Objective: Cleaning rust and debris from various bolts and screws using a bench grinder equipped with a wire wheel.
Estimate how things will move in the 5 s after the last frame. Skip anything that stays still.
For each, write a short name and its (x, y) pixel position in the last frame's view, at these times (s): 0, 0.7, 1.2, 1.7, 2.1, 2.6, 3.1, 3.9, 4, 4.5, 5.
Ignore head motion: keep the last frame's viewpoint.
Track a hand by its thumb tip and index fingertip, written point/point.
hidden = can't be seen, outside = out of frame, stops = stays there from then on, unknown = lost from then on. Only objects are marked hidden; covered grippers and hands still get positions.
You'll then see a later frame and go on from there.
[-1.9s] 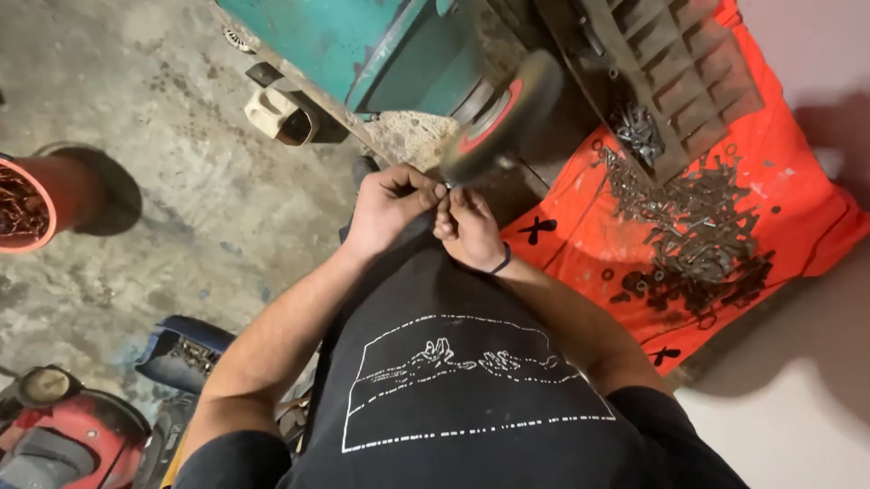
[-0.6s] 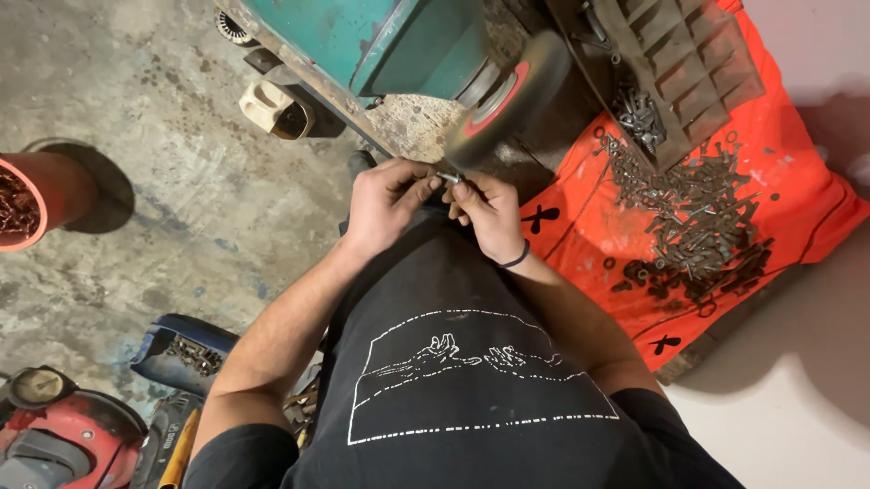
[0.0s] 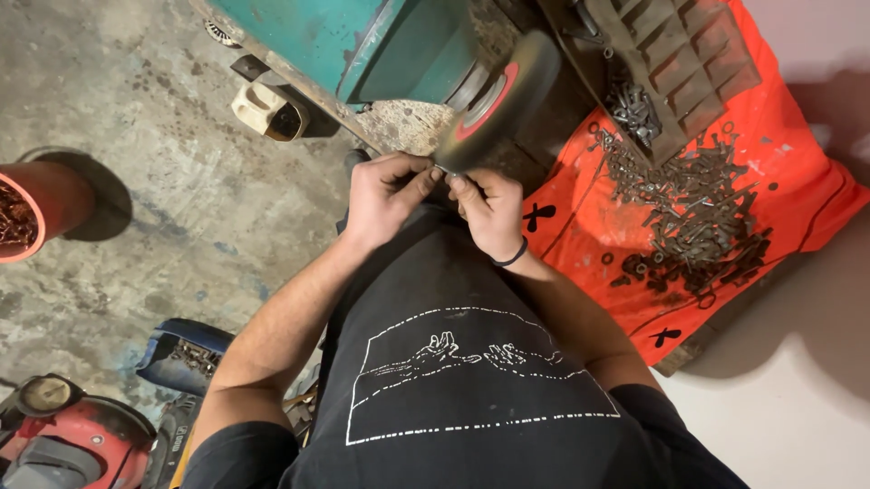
small silver bolt: (446, 170) (446, 169) (442, 174) (442, 171) (442, 173) (442, 175) (450, 182) (453, 177) (454, 176) (460, 181) (453, 172)
left hand: (435, 174)/(432, 167) (434, 170)/(438, 172) (431, 179)/(436, 177) (434, 173)/(433, 167) (434, 173)/(429, 169) (435, 173)/(429, 169) (436, 185)/(434, 180) (445, 178)/(450, 182) (446, 177)/(451, 181) (450, 182)/(451, 178) (440, 171)/(443, 169)
right hand: (456, 179)/(451, 185) (462, 170)/(450, 177) (454, 176)/(446, 188) (450, 176)/(456, 171) (450, 173)/(454, 168) (449, 174)/(452, 159) (446, 183)/(456, 177) (460, 176)/(468, 200) (462, 176)/(470, 197) (467, 173)/(484, 199) (453, 175)/(458, 162)

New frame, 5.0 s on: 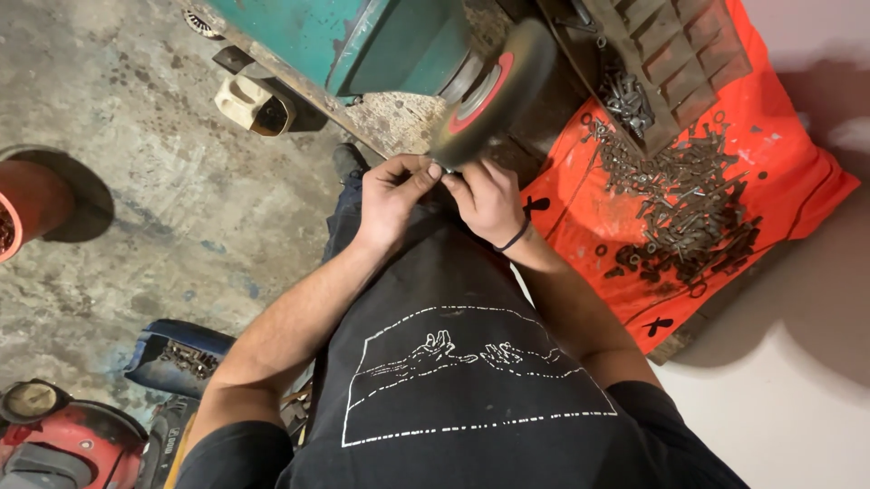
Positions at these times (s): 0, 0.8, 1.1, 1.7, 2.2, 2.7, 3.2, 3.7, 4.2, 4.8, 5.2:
small dark bolt: hidden hidden hidden hidden hidden (563, 90) (469, 184) (446, 180) (436, 159) stops
left hand: (433, 169)/(435, 167) (437, 175)/(438, 176) (440, 195)/(438, 196) (433, 195)/(433, 196) (471, 215)/(472, 217) (472, 212)/(471, 210) (463, 190)/(469, 177) (436, 187)/(440, 178) (428, 163)/(433, 165) stops
right hand: (446, 174)/(451, 160) (463, 171)/(451, 189) (511, 150)/(506, 168) (617, 116)/(626, 110) (573, 116)/(580, 99) (544, 110)/(545, 104) (478, 185)/(483, 171) (456, 185)/(464, 178) (444, 164)/(451, 158) (441, 160)/(447, 154) (442, 163)/(442, 162)

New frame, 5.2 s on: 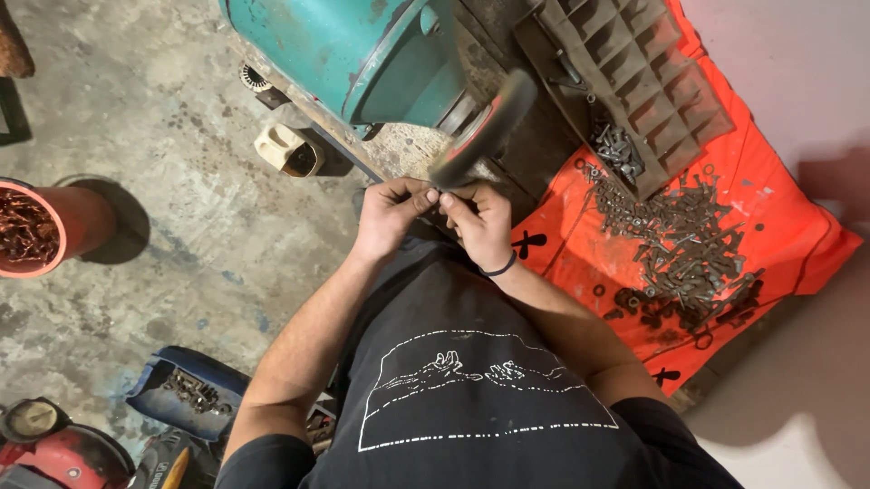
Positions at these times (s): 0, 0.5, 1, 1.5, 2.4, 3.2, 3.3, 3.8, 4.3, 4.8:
small dark bolt: (439, 192) (443, 190) (443, 191) (443, 191) (442, 192) (441, 193) (441, 193) (439, 195) (445, 217) (449, 210)
left hand: (432, 194)/(436, 195) (433, 191)/(438, 193) (433, 190)/(440, 196) (432, 190)/(439, 199) (431, 192)/(435, 204) (429, 194)/(431, 195) (428, 194)/(432, 195) (427, 196)/(431, 196) (433, 222)/(438, 206) (427, 231)/(437, 207)
right hand: (448, 198)/(448, 198) (452, 193)/(445, 200) (453, 192)/(446, 200) (454, 190)/(445, 200) (456, 189)/(445, 198) (449, 192)/(441, 194) (449, 192)/(440, 195) (448, 194)/(442, 196) (454, 222)/(443, 224) (449, 220)/(446, 217)

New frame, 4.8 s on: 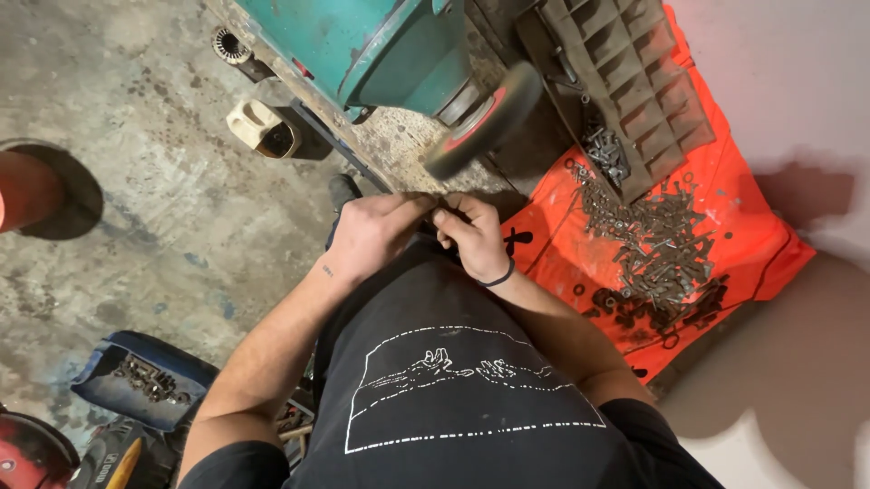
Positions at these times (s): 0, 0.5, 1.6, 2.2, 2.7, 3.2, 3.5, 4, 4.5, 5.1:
small dark bolt: (440, 204) (434, 194) stops
left hand: (418, 225)/(430, 201) (422, 197)/(422, 187) (427, 189)/(425, 188) (428, 190)/(428, 184) (430, 190)/(429, 189) (429, 194)/(426, 186) (425, 198)/(421, 187) (426, 196)/(420, 189) (423, 189)/(425, 183) (426, 184)/(423, 188)
right hand: (439, 214)/(436, 211) (449, 197)/(439, 197) (453, 189)/(443, 191) (455, 190)/(446, 196) (457, 192)/(447, 199) (453, 192)/(444, 199) (452, 193)/(441, 205) (448, 194)/(438, 196) (449, 190)/(443, 192) (451, 187)/(441, 187)

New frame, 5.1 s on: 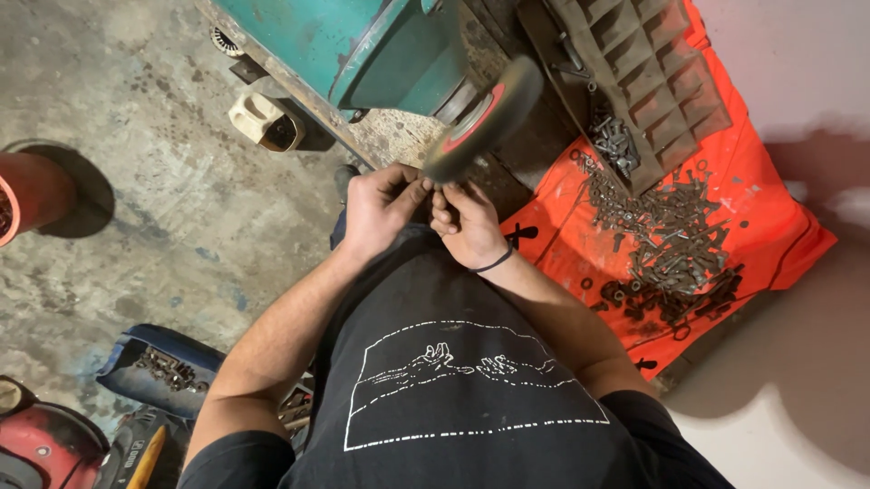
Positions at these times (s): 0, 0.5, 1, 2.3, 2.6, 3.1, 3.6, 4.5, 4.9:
small dark bolt: (436, 183) (435, 182) (436, 182) (431, 179) (427, 180) (401, 211) hidden hidden hidden
left hand: (425, 180)/(423, 184) (426, 182)/(427, 185) (425, 179)/(426, 181) (422, 183)/(425, 178) (418, 180)/(419, 179) (392, 217)/(401, 210) (288, 216)/(286, 215) (268, 172)/(268, 172) (267, 180)/(271, 182)
right hand: (452, 182)/(441, 182) (451, 177)/(442, 186) (452, 181)/(442, 185) (439, 185)/(434, 187) (436, 185)/(431, 186) (404, 217)/(410, 217) (427, 198)/(436, 209) (440, 258)/(439, 250) (431, 260)/(431, 257)

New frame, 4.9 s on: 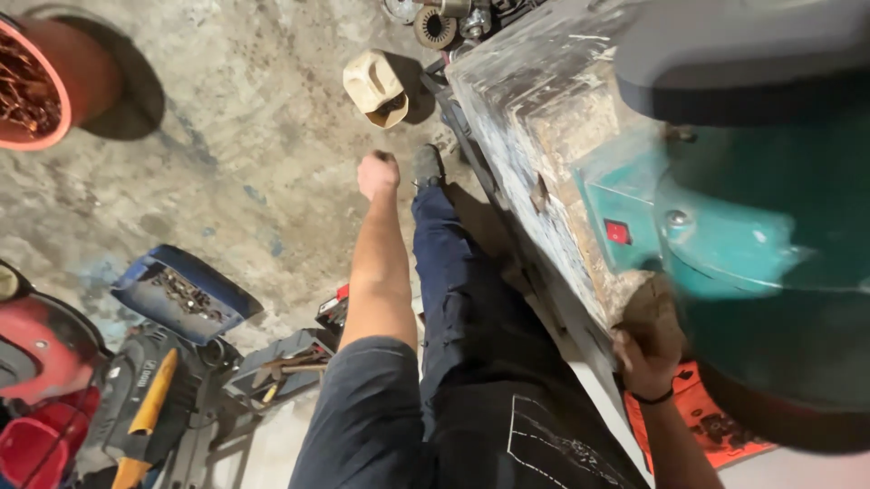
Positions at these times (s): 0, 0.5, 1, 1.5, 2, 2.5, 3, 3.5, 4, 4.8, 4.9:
thick rusty hex bolt: hidden hidden hidden hidden (743, 326) (751, 356) (747, 355) (717, 329) (631, 232) (634, 220) (636, 221)
left hand: (388, 154)/(386, 155) (390, 185)/(377, 184) (372, 179)/(376, 164) (453, 203)/(451, 186) (695, 327)/(699, 304) (760, 377)/(795, 358) (752, 379)/(786, 371) (722, 342)/(744, 332) (629, 250)/(626, 243) (640, 234)/(625, 242) (643, 234)/(627, 242)
right hand: (622, 332)/(621, 328) (585, 286)/(576, 268) (701, 274)/(701, 272) (707, 274)/(719, 275) (735, 318)/(758, 319) (738, 357)/(728, 326) (732, 350)/(712, 320) (690, 328)/(707, 306) (626, 247)/(612, 240) (631, 224)/(618, 216) (631, 223)/(618, 214)

